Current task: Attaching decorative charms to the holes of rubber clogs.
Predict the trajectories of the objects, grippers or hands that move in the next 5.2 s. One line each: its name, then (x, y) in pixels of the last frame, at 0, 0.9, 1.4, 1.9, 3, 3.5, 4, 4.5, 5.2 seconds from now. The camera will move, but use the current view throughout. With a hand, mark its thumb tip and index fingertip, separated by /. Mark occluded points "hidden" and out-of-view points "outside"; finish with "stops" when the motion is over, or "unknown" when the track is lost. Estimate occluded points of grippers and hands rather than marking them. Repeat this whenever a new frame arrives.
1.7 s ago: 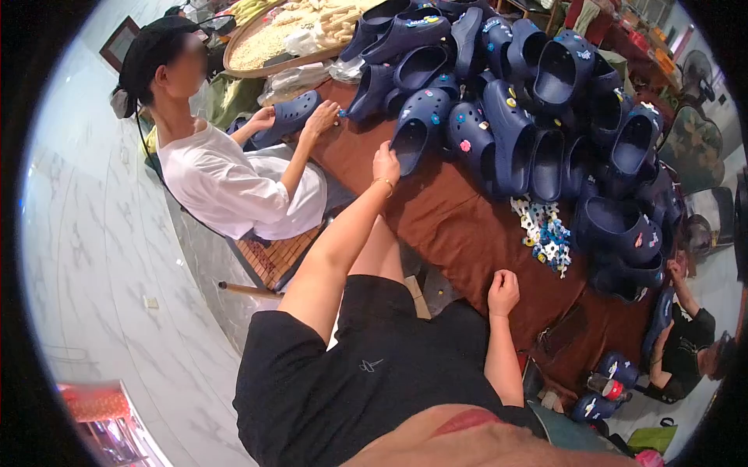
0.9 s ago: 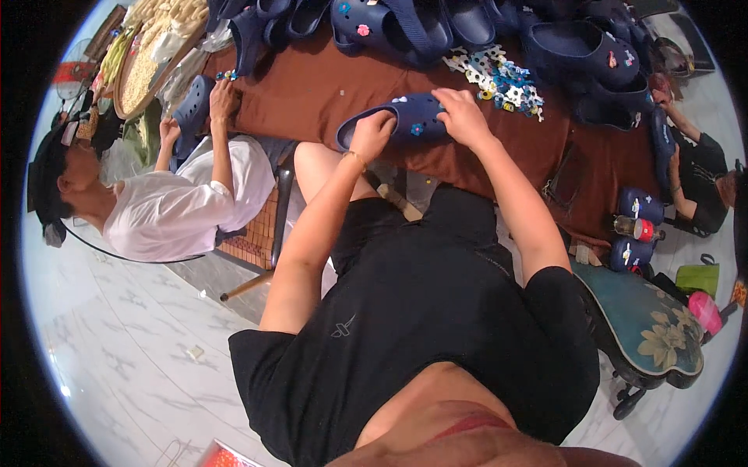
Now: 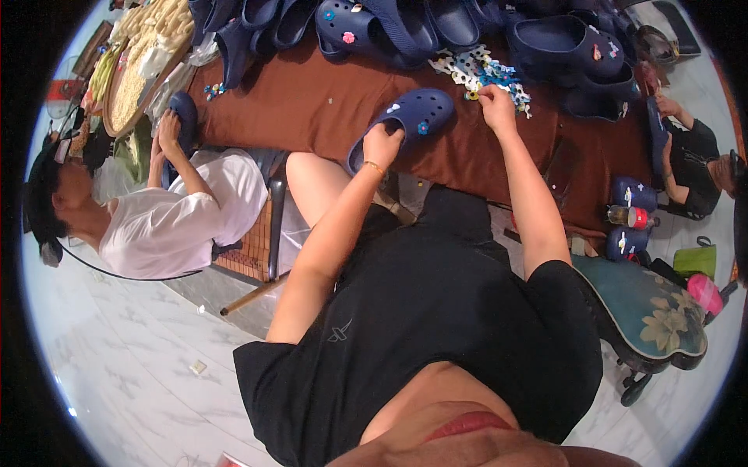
navy rubber clog with blue flower charm: (406, 123) (407, 130) (407, 115) (413, 125) (410, 128) (406, 128) (402, 137) stops
left hand: (401, 130)/(389, 131) (411, 137)/(403, 141) (405, 124)/(397, 126) (412, 131)/(406, 130) (411, 137)/(408, 139) (410, 145)/(410, 139) (324, 21)/outside unknown
right hand: (482, 98)/(482, 94) (451, 115)/(458, 104) (446, 99)/(453, 85) (453, 105)/(457, 102) (455, 113)/(463, 103) (452, 112)/(458, 104) stops

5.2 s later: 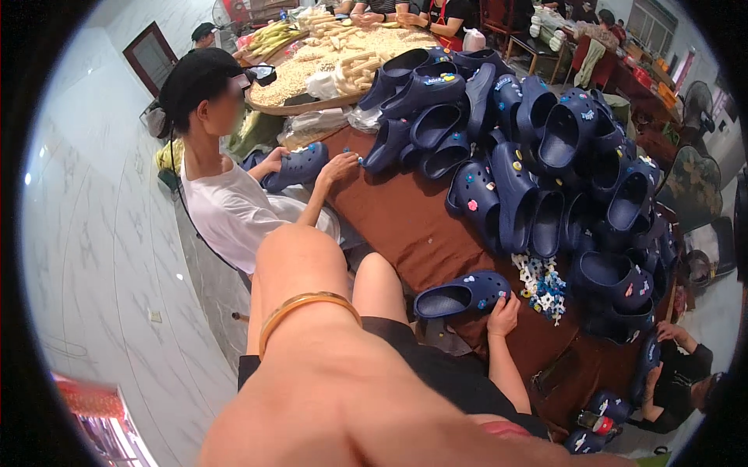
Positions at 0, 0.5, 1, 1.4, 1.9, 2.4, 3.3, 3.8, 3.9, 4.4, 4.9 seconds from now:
navy rubber clog with blue flower charm: (463, 294) (466, 297) (469, 296) (497, 304) (587, 361) (603, 362) stops
navy rubber clog with white and pink charms: (612, 280) (612, 280) (612, 280) (612, 280) (612, 280) (615, 288) (486, 296) (464, 293) stops
small pink charm: (503, 294) (506, 297) (503, 295) (524, 297) (612, 377) hidden hidden hidden hidden hidden hidden
right hand: (504, 298)/(512, 293) (507, 301)/(515, 297) (506, 300)/(515, 294) (459, 333)/(475, 321) (575, 367)/(567, 366) (604, 303)/(619, 315) (495, 324)/(516, 300) (495, 307)/(501, 296) (503, 300)/(509, 288) (486, 290)/(487, 283) (486, 304)/(491, 303)

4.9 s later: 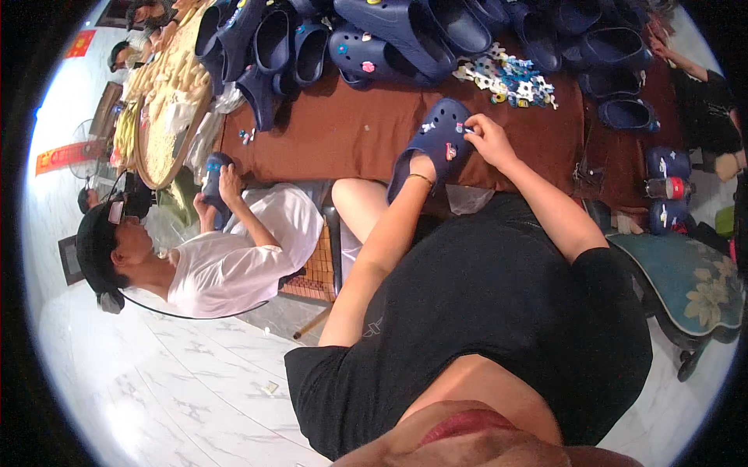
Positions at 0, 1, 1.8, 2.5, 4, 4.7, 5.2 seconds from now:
navy rubber clog with white and pink charms: (434, 142) (435, 145) (433, 159) (425, 152) (439, 154) (433, 146) (431, 146)
small pale blue figure charm: (463, 128) (510, 89) hidden hidden hidden hidden hidden
right hand: (466, 138)/(470, 132) (511, 94)/(511, 85) (439, 132)/(429, 126) (434, 132)/(434, 127) (430, 131)/(442, 126) (495, 103)/(496, 98) (464, 124)/(458, 116)

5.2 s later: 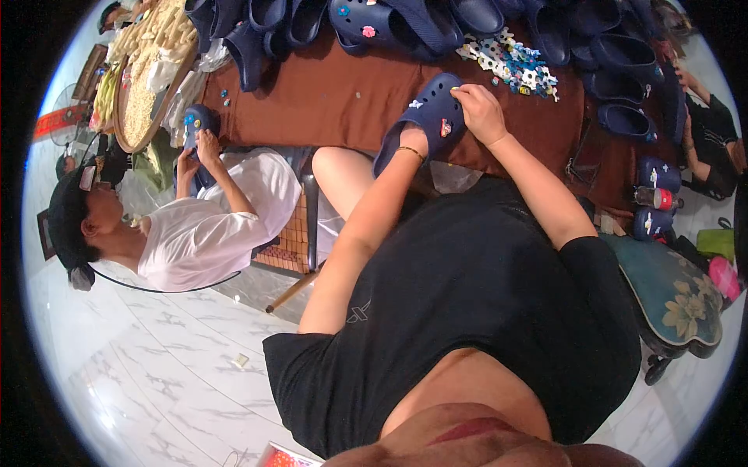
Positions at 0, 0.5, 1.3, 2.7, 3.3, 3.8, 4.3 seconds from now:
navy rubber clog with white and pink charms: (425, 120) (423, 113) (432, 113) (436, 120) (427, 103) (437, 116) (472, 90)
round yellow charm: (455, 90) (444, 83) (457, 83) (440, 94) (440, 78) (442, 83) (481, 65)
left hand: (450, 123)/(450, 107) (452, 118)/(443, 97) (444, 126)/(438, 115) (453, 133)/(444, 118) (460, 124)/(455, 115) (440, 99)/(434, 93) (464, 142)/(460, 136)
right hand: (462, 102)/(457, 93) (444, 109)/(435, 86) (467, 85)/(467, 80) (455, 92)/(457, 90) (466, 96)/(467, 91) (448, 167)/(453, 142) (459, 151)/(469, 124)

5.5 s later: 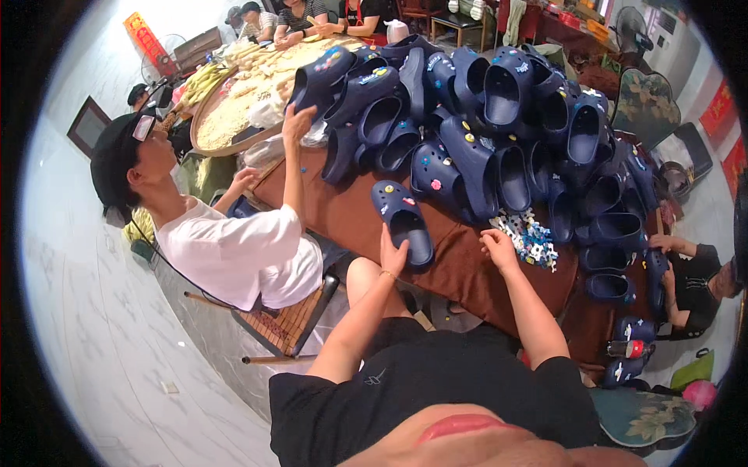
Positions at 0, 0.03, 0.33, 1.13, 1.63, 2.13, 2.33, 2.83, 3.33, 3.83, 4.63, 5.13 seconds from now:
navy rubber clog with many colorful charms: (318, 79) (318, 79) (318, 79) (318, 79) (318, 79) (318, 79) (361, 66) (360, 62) (448, 163) (461, 280) (466, 282) (469, 273)
round yellow charm: hidden hidden hidden hidden hidden hidden hidden hidden (479, 156) (486, 289) (490, 280) (492, 274)
left hand: (408, 241)/(384, 223) (411, 242)/(388, 223) (414, 245)/(397, 228) outside (238, 464)/(213, 463) (334, 79)/(318, 62) (334, 94)/(319, 70) (331, 94)/(327, 82) (400, 211)/(396, 197) (424, 305)/(426, 294) (461, 300)/(463, 291) (456, 292)/(452, 293)
right hand: (485, 238)/(482, 236) (486, 237)/(482, 235) (475, 255)/(474, 253) (472, 268)/(473, 264) (471, 271)/(472, 267) (470, 271)/(471, 267) (472, 276)/(473, 272) (471, 276)/(472, 272) (490, 256)/(485, 252) (497, 282)/(508, 270) (498, 263)/(493, 255) (509, 265)/(510, 262)

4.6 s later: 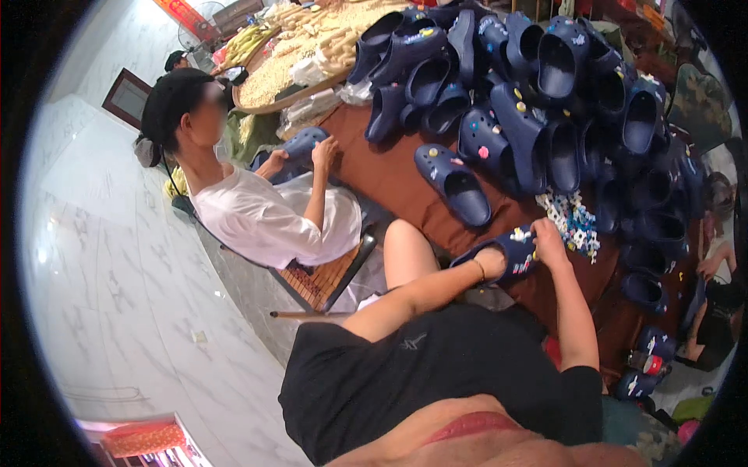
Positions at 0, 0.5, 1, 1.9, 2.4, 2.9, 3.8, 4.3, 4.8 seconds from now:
navy rubber clog with many colorful charms: (505, 256) (509, 247) (506, 250) (505, 236) (505, 244) (502, 240) (513, 241) (508, 243) (505, 242)
left hand: (498, 274)/(501, 265) (494, 265)/(489, 265) (493, 268)/(487, 269) (493, 254)/(489, 253) (502, 266)/(498, 266) (500, 264)/(496, 265) (509, 268)/(504, 267) (503, 267)/(498, 269) (499, 269)/(495, 269)
right hand: (539, 241)/(536, 232) (550, 245)/(551, 243) (530, 260)/(538, 254) (570, 227)/(578, 213) (527, 261)/(525, 246) (527, 254)/(529, 249) (534, 259)/(533, 242) (529, 255)/(527, 241) (529, 252)/(528, 240)

